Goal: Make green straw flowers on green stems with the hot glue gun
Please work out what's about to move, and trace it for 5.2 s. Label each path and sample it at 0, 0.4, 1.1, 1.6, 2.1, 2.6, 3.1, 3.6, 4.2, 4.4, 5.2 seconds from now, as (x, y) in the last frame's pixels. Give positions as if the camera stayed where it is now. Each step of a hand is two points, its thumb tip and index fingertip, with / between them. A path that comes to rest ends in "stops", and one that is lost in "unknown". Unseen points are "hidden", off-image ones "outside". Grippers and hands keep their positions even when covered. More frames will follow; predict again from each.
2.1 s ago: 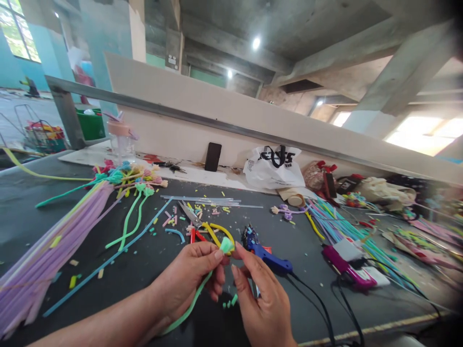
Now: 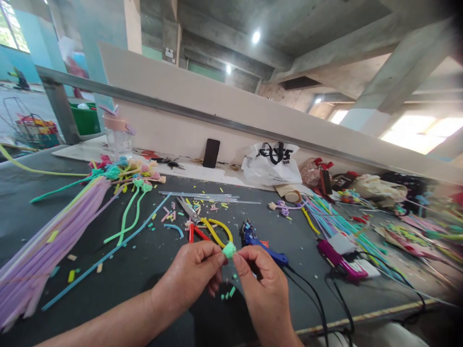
right hand: (238, 256)/(236, 266) (235, 252)/(236, 265) (235, 254)/(232, 263) (237, 255)/(234, 257) (234, 257)/(233, 260) (234, 253)/(235, 258) (235, 254)/(233, 265) (250, 255)/(244, 256) (239, 260)/(238, 264) (237, 259)/(237, 263) (244, 260)/(239, 263)

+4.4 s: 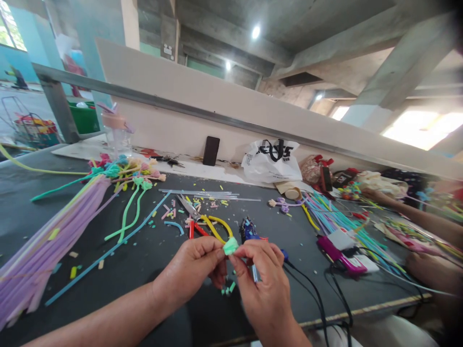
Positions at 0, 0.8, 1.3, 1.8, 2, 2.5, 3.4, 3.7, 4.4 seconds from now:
green straw flower on green stem: (230, 248) (231, 251) (233, 251) (231, 248) (228, 246) (230, 248) (227, 244) (223, 239) (231, 253)
left hand: (232, 248)/(225, 269) (232, 250)/(226, 273) (231, 254)/(233, 267) (230, 252)/(225, 268) (229, 249)/(221, 266) (232, 252)/(226, 270) (227, 246)/(221, 263) (223, 239)/(217, 258) (229, 253)/(223, 271)
right hand: (237, 255)/(237, 259) (244, 256)/(239, 259) (240, 253)/(235, 244) (244, 253)/(240, 251) (241, 253)/(235, 247) (239, 251)/(238, 256) (250, 255)/(242, 242) (237, 262)/(228, 245) (241, 259)/(238, 264)

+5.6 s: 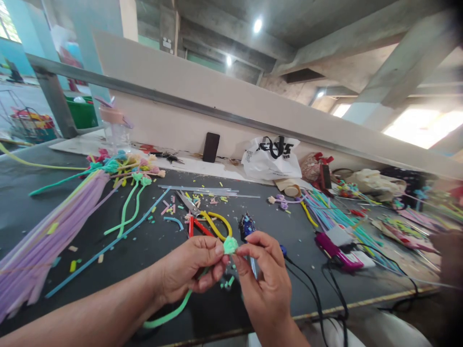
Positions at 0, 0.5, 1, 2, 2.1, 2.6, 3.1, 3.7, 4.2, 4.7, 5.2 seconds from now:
green straw flower on green stem: (230, 247) (231, 247) (231, 248) (233, 250) (231, 246) (226, 238) (232, 249) (230, 247) (226, 238) (230, 246) (232, 253)
left hand: (226, 247)/(225, 264) (226, 256)/(224, 266) (228, 255)/(223, 273) (229, 255)/(222, 278) (230, 252)/(225, 272) (228, 243)/(222, 264) (232, 252)/(226, 268) (231, 250)/(228, 265) (225, 243)/(225, 258) (228, 251)/(227, 265) (230, 257)/(228, 272)
right hand: (240, 254)/(238, 254) (244, 248)/(240, 253) (243, 251)/(240, 255) (249, 252)/(245, 252) (259, 251)/(250, 242) (246, 257)/(235, 243) (244, 253)/(241, 255) (255, 250)/(249, 240) (246, 257)/(235, 243) (241, 254)/(239, 254) (245, 256)/(243, 257)

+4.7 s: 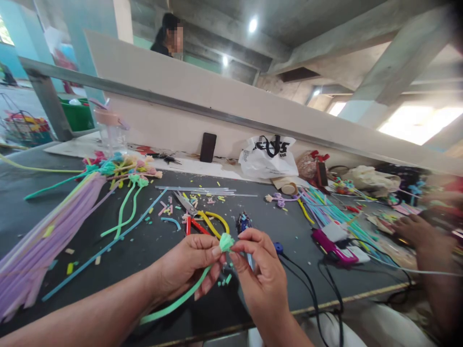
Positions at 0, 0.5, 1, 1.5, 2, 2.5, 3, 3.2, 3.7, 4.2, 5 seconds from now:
green straw flower on green stem: (226, 244) (228, 250) (225, 246) (228, 253) (230, 250) (231, 246) (232, 242) (230, 243) (230, 243) (229, 245) (239, 241)
left hand: (223, 248)/(223, 262) (225, 255)/(224, 269) (223, 251)/(223, 266) (224, 255)/(223, 271) (226, 250)/(227, 266) (229, 261)/(231, 264) (217, 246)/(217, 259) (214, 234)/(211, 252) (217, 236)/(212, 245) (215, 242)/(213, 243) (214, 235)/(214, 244)
right hand: (236, 252)/(234, 251) (240, 253)/(238, 254) (245, 257)/(234, 241) (241, 257)/(238, 256) (243, 252)/(239, 247) (227, 255)/(219, 243) (237, 250)/(225, 257) (234, 251)/(225, 259) (231, 251)/(220, 259) (234, 254)/(221, 261) (221, 255)/(226, 264)

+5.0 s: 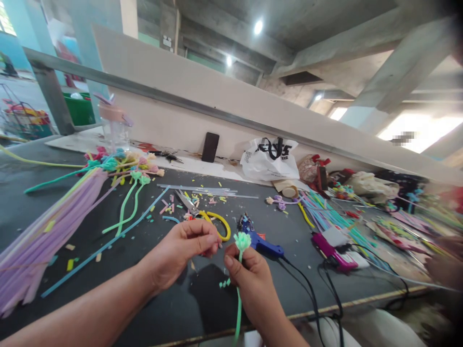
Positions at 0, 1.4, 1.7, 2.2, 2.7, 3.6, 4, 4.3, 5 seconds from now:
green straw flower on green stem: (242, 243) (226, 247) (225, 250) (226, 249) (232, 249) (228, 251) stops
left hand: (219, 236)/(219, 246) (219, 245)/(224, 249) (220, 254)/(218, 257) (219, 253)/(220, 266) (209, 234)/(214, 240) (219, 251)/(221, 259) (213, 255)/(222, 262) (215, 248)/(225, 248) (215, 246)/(223, 249)
right hand: (224, 256)/(229, 265) (226, 252)/(221, 269) (226, 255)/(222, 271) (226, 254)/(222, 271) (231, 252)/(226, 268) (228, 254)/(224, 266) (229, 253)/(226, 265) (229, 253)/(224, 265) (230, 251)/(220, 269)

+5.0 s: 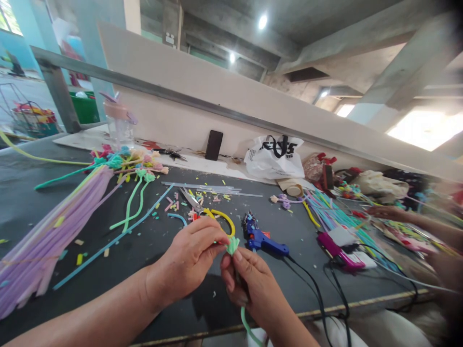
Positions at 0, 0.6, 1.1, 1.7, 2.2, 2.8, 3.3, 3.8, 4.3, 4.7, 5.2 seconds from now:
green straw flower on green stem: (232, 247) (233, 246) (236, 246) (235, 250) (234, 248) (237, 247) (235, 253) (239, 238) (233, 238) (235, 244) (234, 244)
left hand: (222, 244)/(230, 247) (226, 247)/(226, 253) (224, 244)/(229, 250) (230, 252)/(230, 260) (229, 254)/(229, 262) (228, 252)/(234, 253) (227, 258)/(231, 264) (218, 205)/(221, 205) (223, 239)/(233, 240) (227, 249)/(234, 245) (225, 246)/(232, 244)
right hand: (236, 249)/(226, 267) (233, 250)/(228, 271) (238, 251)/(231, 271) (238, 252)/(228, 260) (236, 250)/(233, 260) (239, 249)/(231, 259) (237, 256)/(234, 264) (242, 247)/(235, 257) (232, 246)/(226, 265) (233, 250)/(226, 271) (231, 251)/(225, 271)

